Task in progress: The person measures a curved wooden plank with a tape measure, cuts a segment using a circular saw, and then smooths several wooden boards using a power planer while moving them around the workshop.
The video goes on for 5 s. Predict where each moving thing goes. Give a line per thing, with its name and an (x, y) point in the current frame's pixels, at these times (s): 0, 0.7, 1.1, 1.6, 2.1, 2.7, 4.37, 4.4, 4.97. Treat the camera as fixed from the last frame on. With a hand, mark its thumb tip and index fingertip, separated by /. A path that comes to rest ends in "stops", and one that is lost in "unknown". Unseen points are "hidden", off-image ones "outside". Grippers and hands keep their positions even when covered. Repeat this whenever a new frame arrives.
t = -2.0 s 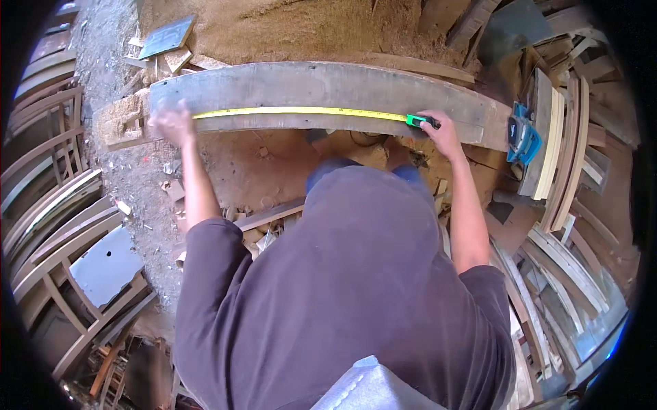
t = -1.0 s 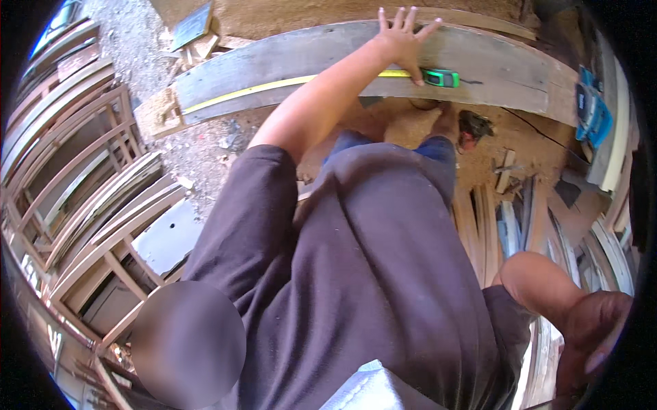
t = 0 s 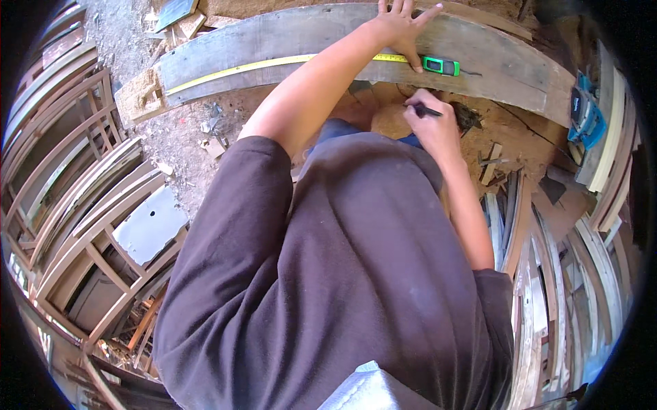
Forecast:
green tape measure: (440, 67) (440, 67) (440, 67) (411, 57) (402, 58) (556, 83) (563, 94) stops
long grey wooden plank: (344, 43) (344, 43) (344, 43) (344, 43) (344, 43) (344, 43) (359, 20) (357, 19) (359, 41)
black marker pen: (425, 110) (566, 383) hidden hidden hidden hidden hidden hidden hidden
left hand: (414, 71)/(439, 1) (413, 68)/(432, 7) (418, 65)/(431, 2) (382, 65)/(371, 20) (361, 41)/(352, 39) (489, 77)/(489, 55) (302, 69)/(281, 83) (297, 67)/(280, 81) (272, 79)/(276, 79)

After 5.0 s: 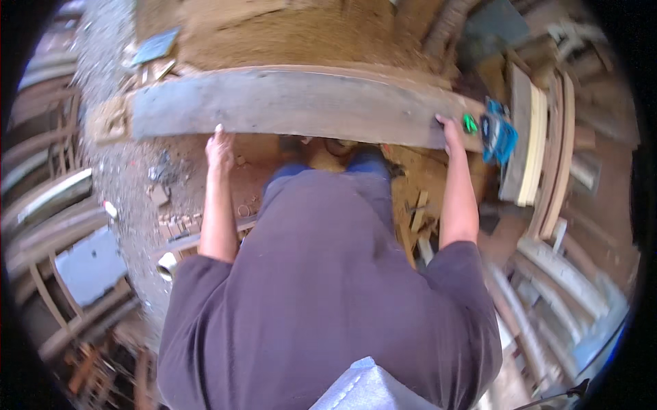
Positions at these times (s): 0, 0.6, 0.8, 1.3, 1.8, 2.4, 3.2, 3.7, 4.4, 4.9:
long grey wooden plank: (298, 105) (297, 123) (294, 109) stops
red circular saw: hidden (397, 168) (396, 175) (394, 189) (372, 231) (292, 208) (272, 181) (270, 167) (269, 153) (268, 138)
left hand: (219, 126)/(222, 127) (185, 127)/(166, 120) (175, 120)/(162, 120) (189, 120)/(176, 104) (204, 97)/(189, 84) (208, 93)/(197, 79) (202, 91)/(189, 75) (202, 94)/(189, 77) unknown
right hand: (437, 113)/(447, 115) (385, 167)/(390, 165) (362, 171)/(372, 168) (391, 194)/(398, 192) (372, 242)/(380, 240) (303, 229)/(317, 225) (266, 202)/(278, 199) (261, 186)/(273, 194) (263, 174)/(274, 182) (267, 158)/(277, 169)

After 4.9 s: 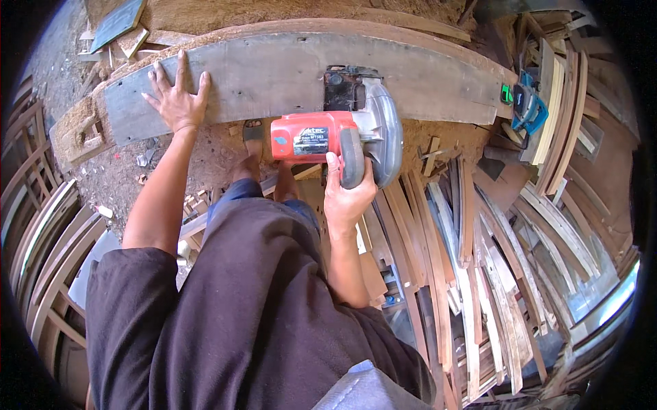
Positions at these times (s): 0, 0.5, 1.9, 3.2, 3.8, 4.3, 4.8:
long grey wooden plank: (287, 76) (287, 76) (287, 76) (287, 76) (287, 76) (287, 76) (222, 75)
short cracked grey plank offcut: hidden hidden (392, 46) (409, 81) (431, 90) (394, 62) (86, 8)
red circular saw: (339, 131) (341, 108) (425, 96) hidden (410, 117) stops
left hand: (208, 74)/(184, 51) (210, 74)/(185, 51) (204, 74)/(182, 54) (397, 44)/(386, 26) (406, 76)/(386, 58) (353, 73)/(348, 79) (66, 80)/(86, 56)
right hand: (332, 153)/(344, 163) (336, 128)/(349, 139) (439, 119)/(450, 114) (397, 126)/(400, 124) (407, 123)/(403, 109) (444, 121)/(429, 93) (322, 75)/(336, 57)

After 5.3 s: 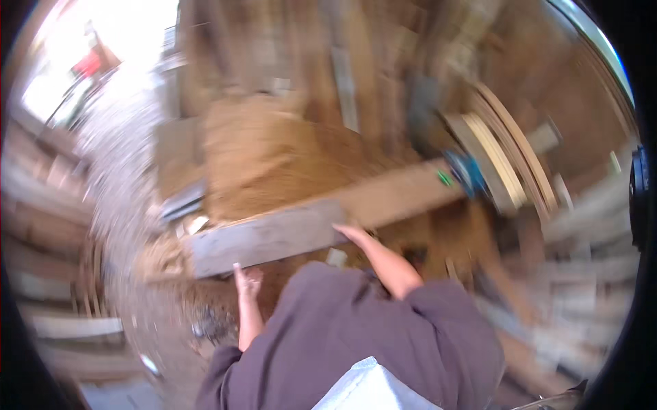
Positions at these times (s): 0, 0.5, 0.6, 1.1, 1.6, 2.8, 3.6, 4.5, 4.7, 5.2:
green tape measure: (445, 178) (445, 178) (445, 178) (445, 178) (445, 178) (407, 188) (457, 169) (469, 227) (475, 235) (468, 204)
long grey wooden plank: (267, 238) (302, 225) (320, 209) (449, 164) (493, 182) (463, 173) (499, 161) stops
blue power planer: (467, 173) (467, 173) (467, 173) (467, 173) (461, 177) (433, 184) stops
left hand: (232, 266)/(244, 269) (253, 233)/(255, 230) (274, 216)/(270, 213) (437, 163)/(428, 159) (459, 184)/(463, 176) (405, 206)/(400, 185) (452, 179)/(445, 161) (430, 123)/(425, 121) (427, 120)/(419, 119) (393, 158)/(385, 160)
right hand: (326, 226)/(329, 228) (366, 227)/(367, 240) (384, 229)/(382, 240) (460, 242)/(446, 250) (499, 250)/(487, 250) (490, 219)/(480, 229) (466, 175)/(456, 178) (461, 225)/(458, 221) (467, 228)/(461, 230) (472, 200)/(467, 199)

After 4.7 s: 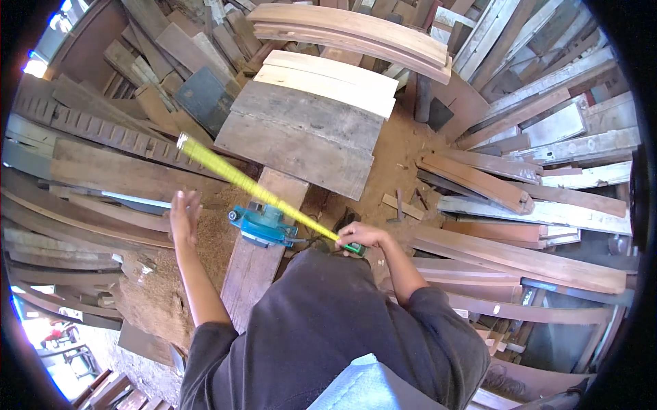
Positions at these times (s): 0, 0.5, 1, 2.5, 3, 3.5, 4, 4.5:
green tape measure: (353, 247) (330, 174) (306, 206) (301, 231) (301, 244) (300, 254) stops
left hand: (178, 197)/(179, 193) (206, 253)/(207, 251) (213, 278)/(214, 277) (249, 280)/(249, 278) (262, 248)/(262, 246) (257, 263)/(259, 260) (250, 282)/(251, 279) (243, 292)/(243, 289)
right hand: (338, 242)/(336, 244) (332, 161)/(325, 165) (312, 191)/(306, 194) (309, 220)/(303, 220) (306, 237)/(300, 236) (306, 244)/(300, 243) (303, 244)/(298, 244) (305, 238)/(300, 239)

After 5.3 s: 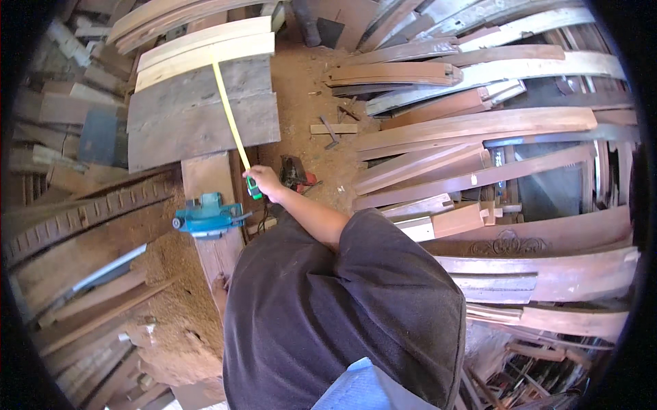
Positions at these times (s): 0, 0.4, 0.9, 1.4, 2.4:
green tape measure: (254, 188) (290, 188) (297, 174) (311, 182) (391, 114)
blue power planer: (209, 216) (207, 219) (202, 191) (198, 183) (198, 183)
left hand: (221, 273)/(221, 270) (184, 220)/(196, 220) (181, 194)/(187, 193) (192, 204)/(185, 210) (237, 94)/(221, 91)
right hand: (246, 172)/(244, 177) (281, 175)/(280, 182) (289, 160)/(288, 167) (304, 174)/(304, 176) (382, 111)/(385, 111)

